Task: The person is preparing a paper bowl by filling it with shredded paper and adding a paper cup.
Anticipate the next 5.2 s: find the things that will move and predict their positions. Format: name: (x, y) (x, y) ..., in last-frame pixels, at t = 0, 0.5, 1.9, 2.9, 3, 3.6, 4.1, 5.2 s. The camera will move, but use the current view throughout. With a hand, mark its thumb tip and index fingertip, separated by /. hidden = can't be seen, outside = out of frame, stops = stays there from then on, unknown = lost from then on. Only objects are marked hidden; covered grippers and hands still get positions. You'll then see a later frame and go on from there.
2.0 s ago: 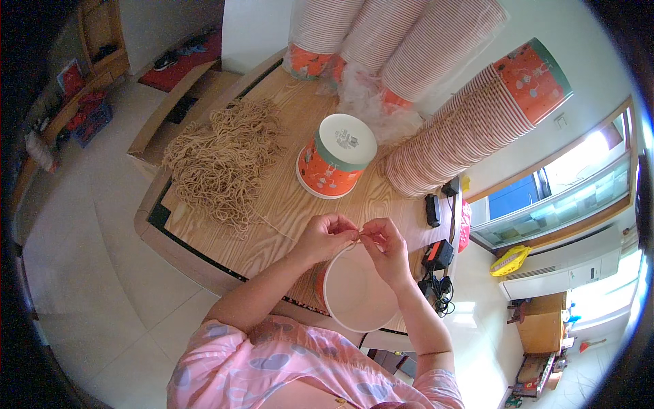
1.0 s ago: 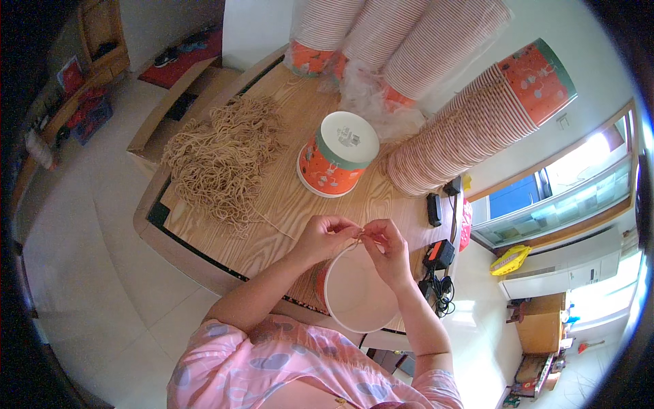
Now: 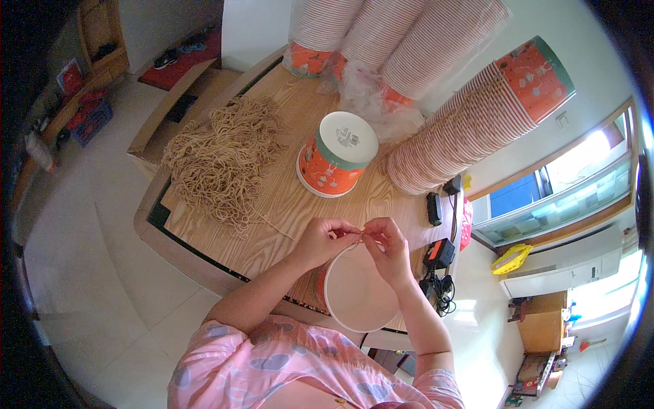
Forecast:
strand of tan twine: (361, 236) (361, 234) (357, 236) (358, 236) (358, 236) (359, 236) (356, 235) (341, 231)
left hand: (358, 237)/(357, 234) (355, 236)/(356, 227) (355, 237)/(353, 227) (355, 234)/(355, 227) (356, 235)/(356, 228) (359, 239)/(357, 228) (354, 236)/(354, 225) (336, 226)/(338, 223)

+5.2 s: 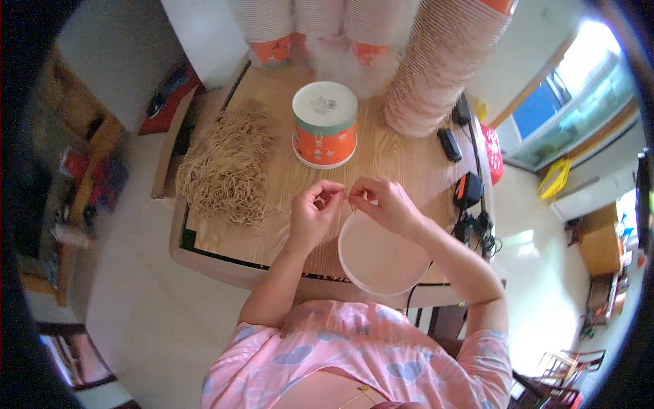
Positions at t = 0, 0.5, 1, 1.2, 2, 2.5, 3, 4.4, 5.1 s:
strand of tan twine: (345, 197) (335, 200) (339, 202) (334, 200) (339, 198) (334, 203) stops
left hand: (340, 194)/(341, 191) (327, 196)/(328, 192) (333, 203)/(333, 197) (329, 197)/(328, 191) (331, 200)/(333, 196) (334, 214)/(335, 203) (336, 216)/(341, 204) (332, 194)/(329, 191) (334, 194)/(331, 191)

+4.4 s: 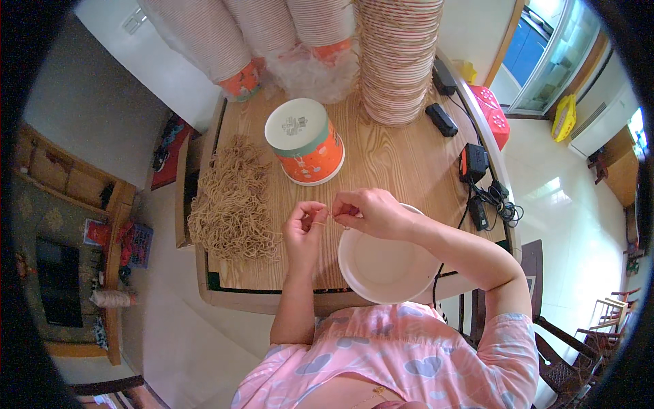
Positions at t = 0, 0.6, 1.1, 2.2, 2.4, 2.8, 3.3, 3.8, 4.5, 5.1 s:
left hand: (325, 209)/(322, 208) (327, 209)/(325, 206) (337, 225)/(336, 211) (338, 215)/(337, 209) (338, 214)/(338, 211) (339, 216)/(338, 213) (341, 220)/(338, 222) stops

